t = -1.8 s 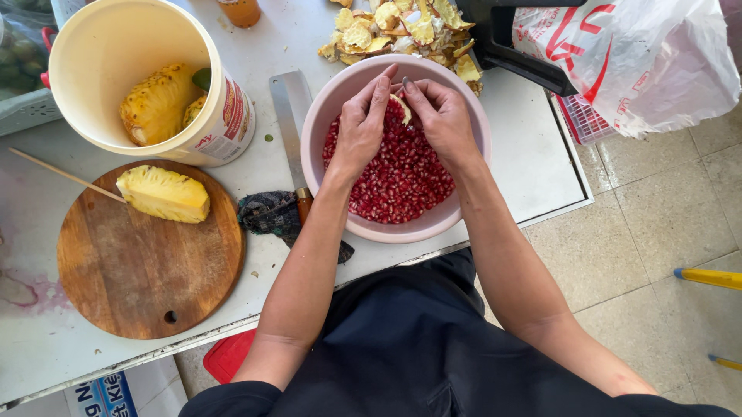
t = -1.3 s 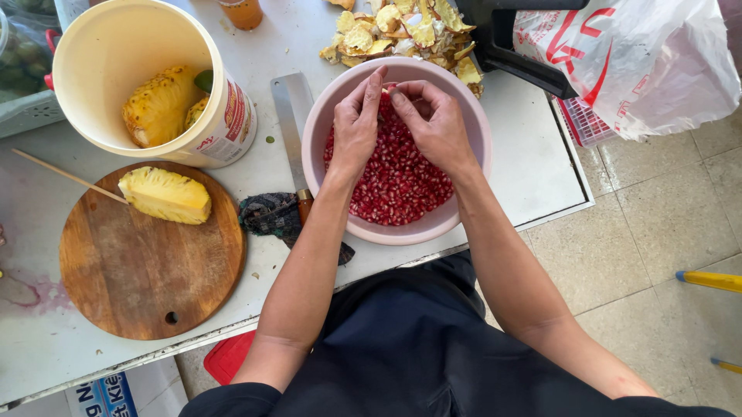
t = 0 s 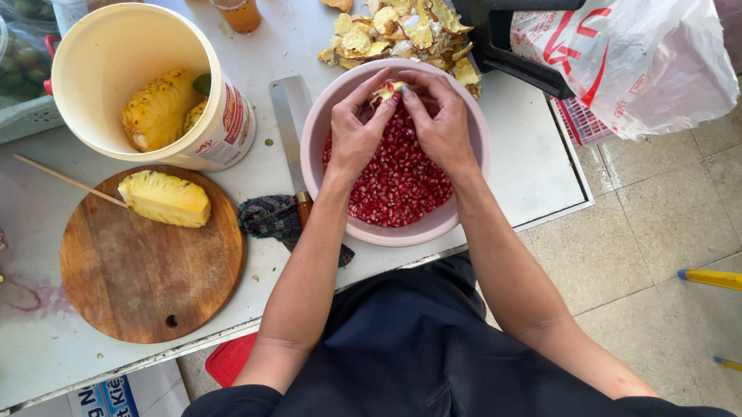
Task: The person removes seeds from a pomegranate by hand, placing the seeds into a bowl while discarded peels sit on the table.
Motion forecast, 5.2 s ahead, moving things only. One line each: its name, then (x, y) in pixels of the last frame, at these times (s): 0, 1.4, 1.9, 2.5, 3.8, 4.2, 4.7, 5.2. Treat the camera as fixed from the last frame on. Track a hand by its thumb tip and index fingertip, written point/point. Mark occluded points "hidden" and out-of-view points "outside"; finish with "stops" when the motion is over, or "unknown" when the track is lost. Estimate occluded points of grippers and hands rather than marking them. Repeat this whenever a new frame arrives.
left hand: (395, 100)/(389, 68) (382, 90)/(387, 77) (390, 95)/(385, 76) (380, 88)/(375, 74) (380, 88)/(373, 76) (388, 94)/(382, 78) (393, 99)/(389, 82) (391, 99)/(389, 81)
right hand: (405, 91)/(401, 75) (412, 82)/(411, 79) (410, 88)/(407, 90) (414, 85)/(405, 86) (413, 91)/(405, 84) (413, 84)/(405, 89) (409, 84)/(406, 87) (418, 79)/(408, 98)

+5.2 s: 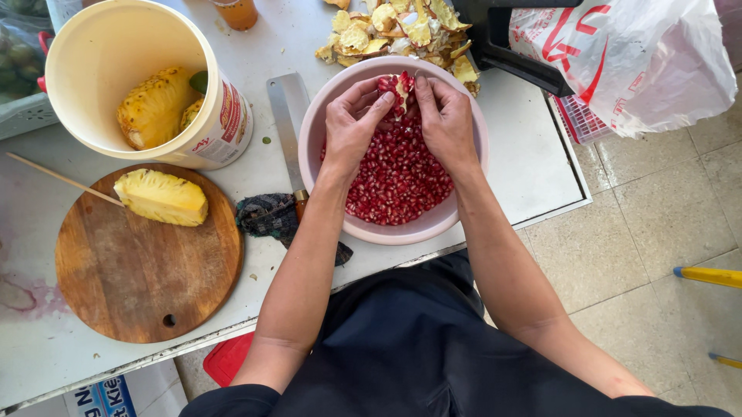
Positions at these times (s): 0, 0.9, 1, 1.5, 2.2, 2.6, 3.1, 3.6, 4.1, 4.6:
pomegranate piece: (397, 91) (388, 93) (389, 94) (390, 94) (365, 83) (372, 120) hidden hidden hidden hidden
left hand: (390, 98)/(388, 80) (398, 104)/(386, 77) (398, 104)/(389, 80) (386, 102)/(382, 81) (354, 86)/(359, 71) (381, 84)/(385, 96) (397, 100)/(407, 109) (405, 105)/(408, 100) (397, 96)/(399, 91) (357, 78)/(351, 71)
right hand: (417, 78)/(407, 97) (404, 88)/(403, 72) (404, 89)/(400, 74) (423, 79)/(409, 84) (416, 139)/(409, 121) (419, 124)/(420, 108) (416, 100)/(416, 103) (423, 99)/(418, 92) (409, 85)/(405, 92) (389, 122)/(386, 114)

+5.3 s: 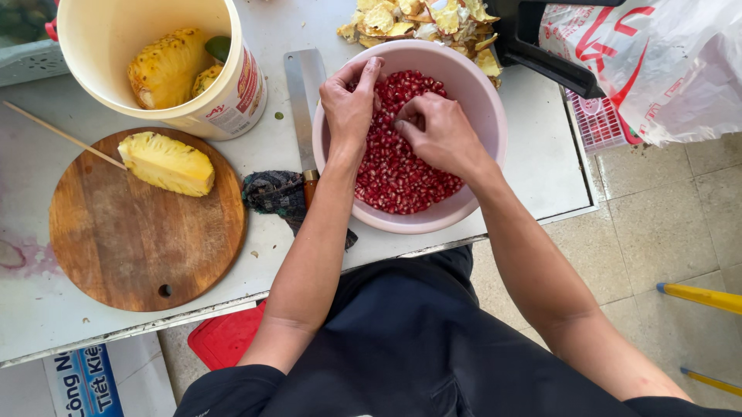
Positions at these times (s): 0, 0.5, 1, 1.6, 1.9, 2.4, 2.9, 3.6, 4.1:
left hand: (375, 60)/(381, 58) (378, 61)/(385, 61) (382, 65)/(387, 63) (393, 69)/(398, 68) (411, 86)/(413, 76) (412, 78)/(411, 61) (413, 85)/(408, 60) (412, 86)/(407, 71) (392, 73)/(388, 67)
right hand: (401, 125)/(404, 121) (409, 96)/(405, 85) (412, 99)/(414, 91) (422, 100)/(420, 89) (425, 89)/(424, 81) (420, 86)/(416, 75) (425, 73)/(422, 67) (429, 43)/(429, 50) (442, 43)/(439, 31)

